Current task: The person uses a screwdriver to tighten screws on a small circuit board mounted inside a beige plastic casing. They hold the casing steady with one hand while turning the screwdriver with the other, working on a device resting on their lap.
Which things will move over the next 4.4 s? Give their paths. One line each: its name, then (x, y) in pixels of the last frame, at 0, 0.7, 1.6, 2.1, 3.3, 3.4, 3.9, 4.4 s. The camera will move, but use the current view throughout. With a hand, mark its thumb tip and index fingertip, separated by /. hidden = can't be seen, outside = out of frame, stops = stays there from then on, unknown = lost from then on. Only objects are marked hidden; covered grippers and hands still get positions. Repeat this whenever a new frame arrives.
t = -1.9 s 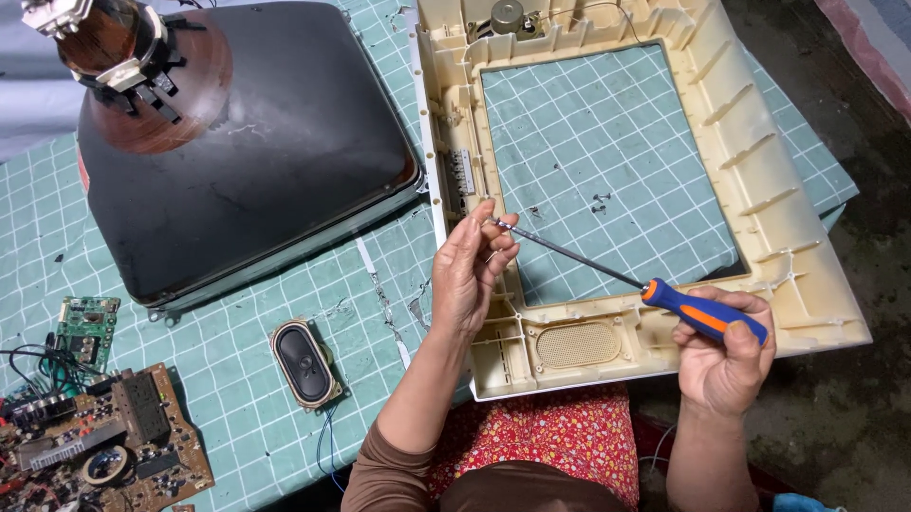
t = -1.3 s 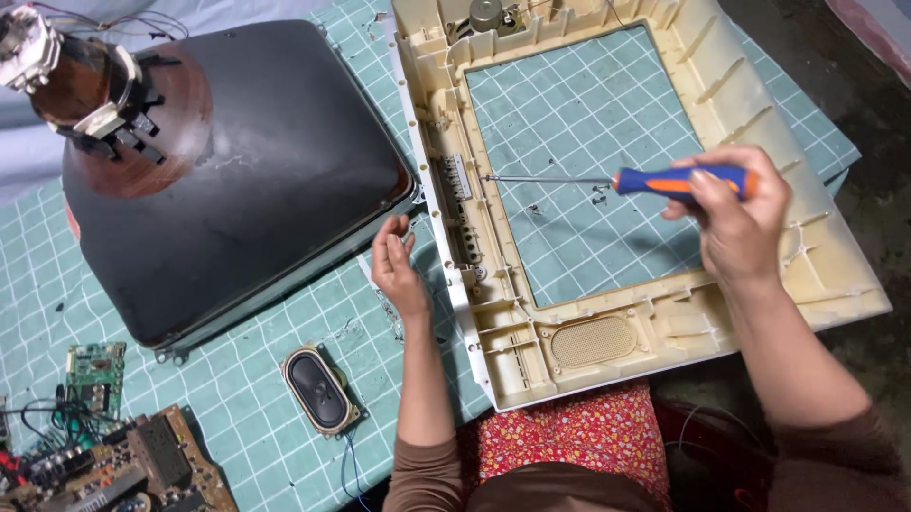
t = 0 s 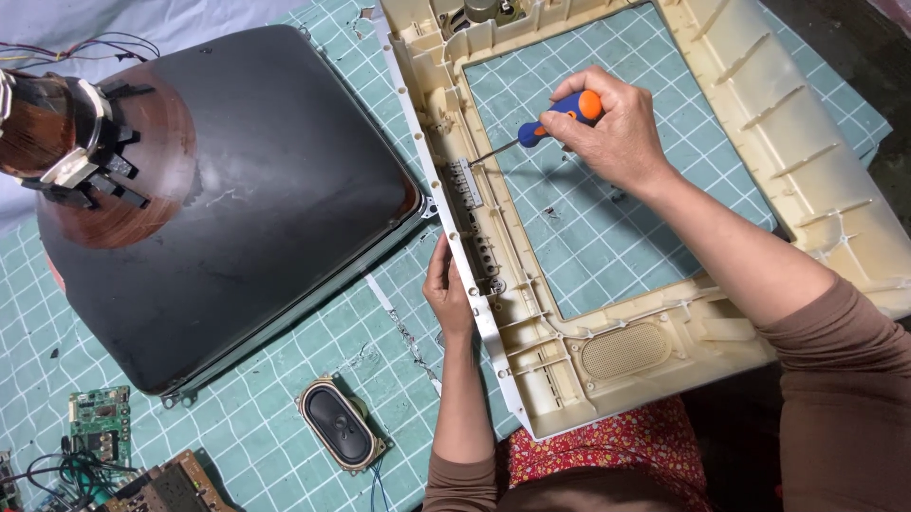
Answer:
blue and orange screwdriver: (535, 132) (526, 135) (504, 120) (488, 115) stops
right hand: (543, 115)/(554, 105) (534, 117)/(544, 109) (496, 102)/(505, 86) (475, 102)/(511, 72) (482, 109)/(477, 85) (505, 104)/(475, 84) (495, 109)/(491, 82) (509, 104)/(491, 80)

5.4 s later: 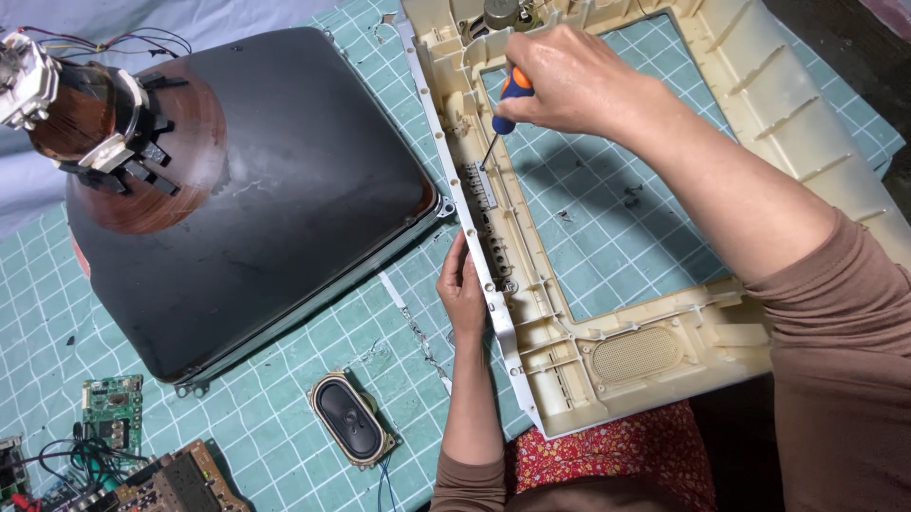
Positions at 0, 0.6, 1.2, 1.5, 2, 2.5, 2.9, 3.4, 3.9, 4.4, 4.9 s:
right hand: (506, 109)/(529, 80) (508, 110)/(536, 79) (500, 110)/(536, 82) (521, 104)/(519, 77) (498, 110)/(532, 77) (482, 108)/(493, 77) (500, 106)/(516, 77) (499, 101)/(488, 79) (501, 94)/(492, 68) (506, 100)/(493, 72) (473, 103)/(487, 65)

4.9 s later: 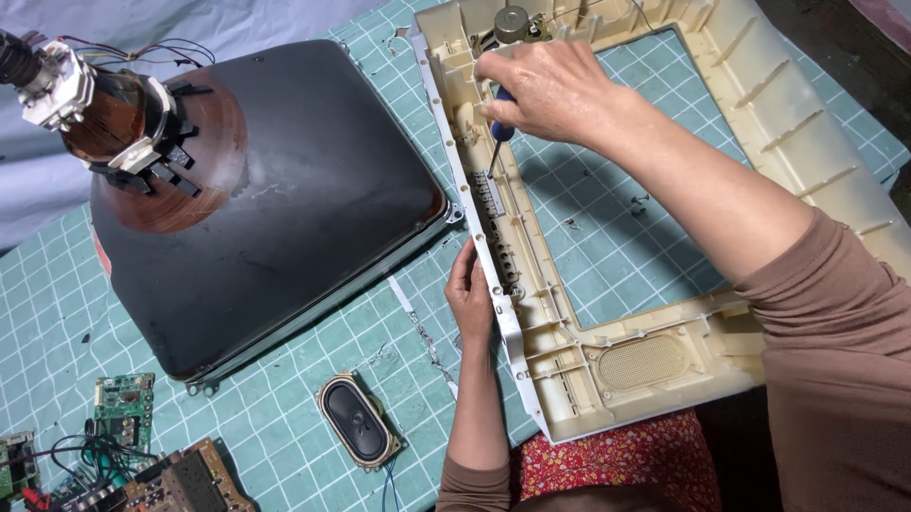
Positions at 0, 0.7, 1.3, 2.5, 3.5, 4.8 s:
beige plastic TV casing: (648, 179) (647, 179) (646, 180) (645, 179) (647, 180) (704, 187)
left hand: (480, 260)/(470, 239) (479, 260)/(469, 239) (479, 261)/(470, 239) (478, 260)/(470, 239) (478, 259)/(469, 238) (542, 96)/(528, 76)
right hand: (483, 112)/(497, 75) (504, 90)/(529, 77) (511, 97)/(516, 77) (479, 109)/(521, 75) (477, 113)/(530, 72) (549, 202)/(545, 156)

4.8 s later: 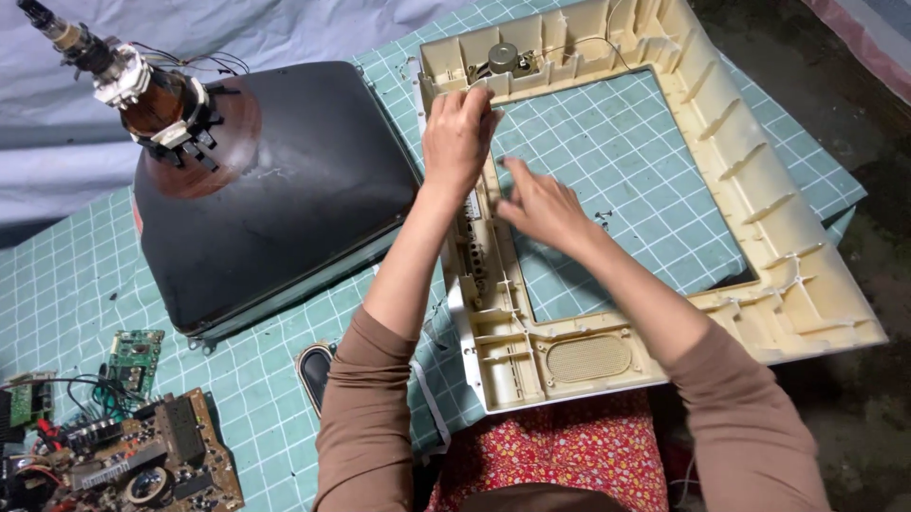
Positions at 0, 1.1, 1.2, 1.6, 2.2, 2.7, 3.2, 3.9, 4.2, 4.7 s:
left hand: (498, 113)/(486, 96) (472, 91)/(445, 70) (456, 92)/(439, 70) (467, 92)/(447, 69) (457, 97)/(441, 65) (468, 94)/(446, 66) (468, 93)/(445, 67) (451, 102)/(421, 65) (461, 96)/(425, 69) (463, 96)/(418, 66)
right hand: (503, 203)/(502, 164) (529, 274)/(532, 255) (530, 273)/(531, 254) (528, 277)/(534, 259) (531, 281)/(532, 263) stops

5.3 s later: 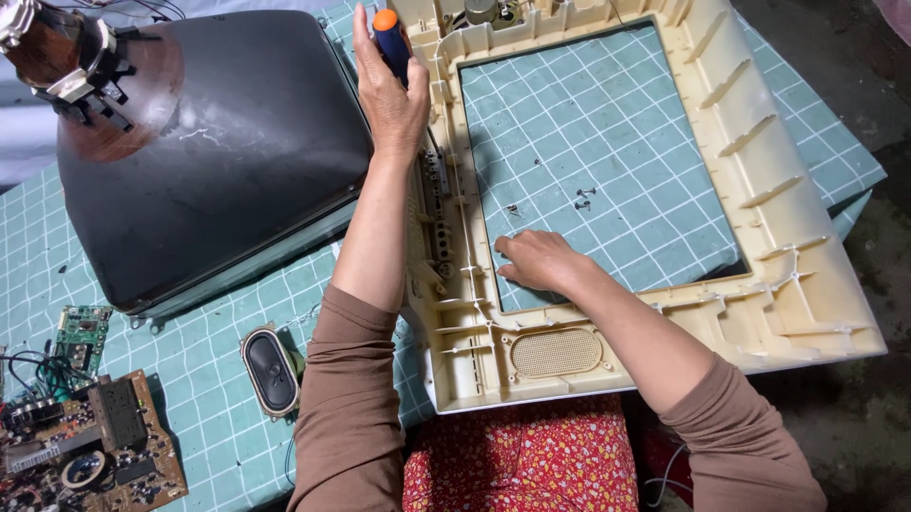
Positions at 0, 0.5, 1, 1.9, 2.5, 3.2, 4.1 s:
left hand: (408, 64)/(358, 9) (416, 55)/(355, 9) (409, 51)/(366, 17) (421, 47)/(377, 26) (420, 51)/(393, 35) (423, 53)/(387, 24) (428, 55)/(389, 45)

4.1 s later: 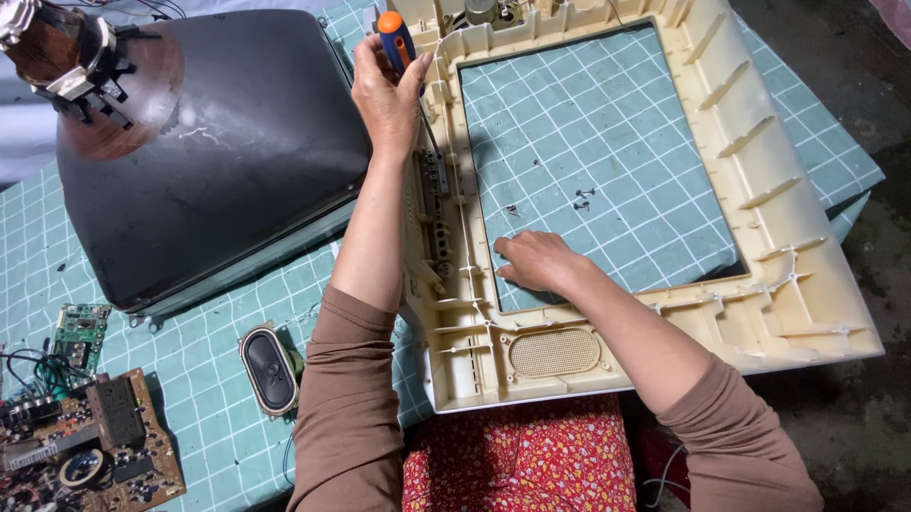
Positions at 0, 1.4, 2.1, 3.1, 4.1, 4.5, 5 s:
left hand: (429, 54)/(391, 44) (437, 57)/(403, 41) (414, 57)/(385, 32) (416, 57)/(378, 22) (431, 62)/(388, 19) (421, 56)/(387, 54) (425, 56)/(398, 44)

